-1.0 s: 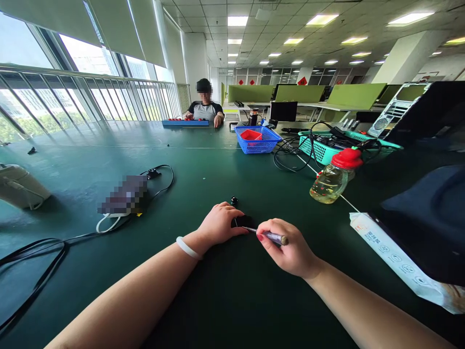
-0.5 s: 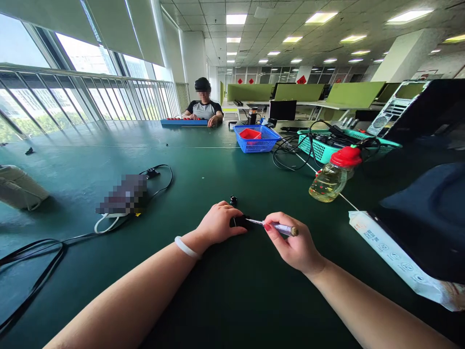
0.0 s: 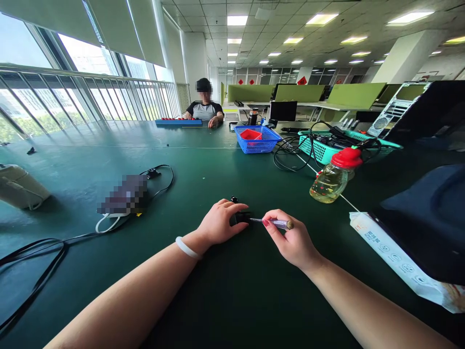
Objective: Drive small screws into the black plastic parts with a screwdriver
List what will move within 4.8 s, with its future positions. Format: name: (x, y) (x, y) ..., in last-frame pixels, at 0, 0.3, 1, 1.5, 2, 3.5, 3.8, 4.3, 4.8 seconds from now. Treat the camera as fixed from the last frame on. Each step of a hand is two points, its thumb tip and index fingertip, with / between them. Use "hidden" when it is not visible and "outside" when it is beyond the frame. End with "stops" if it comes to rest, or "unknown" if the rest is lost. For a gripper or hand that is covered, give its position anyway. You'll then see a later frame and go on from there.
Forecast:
slim screwdriver with translucent handle: (273, 222) (274, 217) (272, 217) (271, 219) (268, 221) (280, 224) (282, 223) (283, 221) (289, 212)
black plastic housing piece: (242, 216) (238, 202) (229, 214) hidden hidden hidden hidden hidden hidden
round black plastic part: hidden (245, 221) (245, 221) (242, 217) (242, 219) (243, 226) (245, 228) (247, 237) hidden
left hand: (247, 225)/(249, 208) (231, 204)/(241, 193) (230, 215)/(230, 198) (243, 219)/(242, 198) (249, 223)/(244, 203) (250, 235)/(248, 221) (248, 235)/(253, 225) (253, 242)/(255, 233) (244, 246)/(247, 233)
right hand: (266, 220)/(264, 225) (268, 217)/(263, 217) (267, 217)/(262, 216) (265, 217)/(261, 217) (263, 219)/(260, 221) (275, 221)/(271, 226) (275, 219)/(272, 225) (278, 215)/(274, 221) (287, 205)/(282, 209)

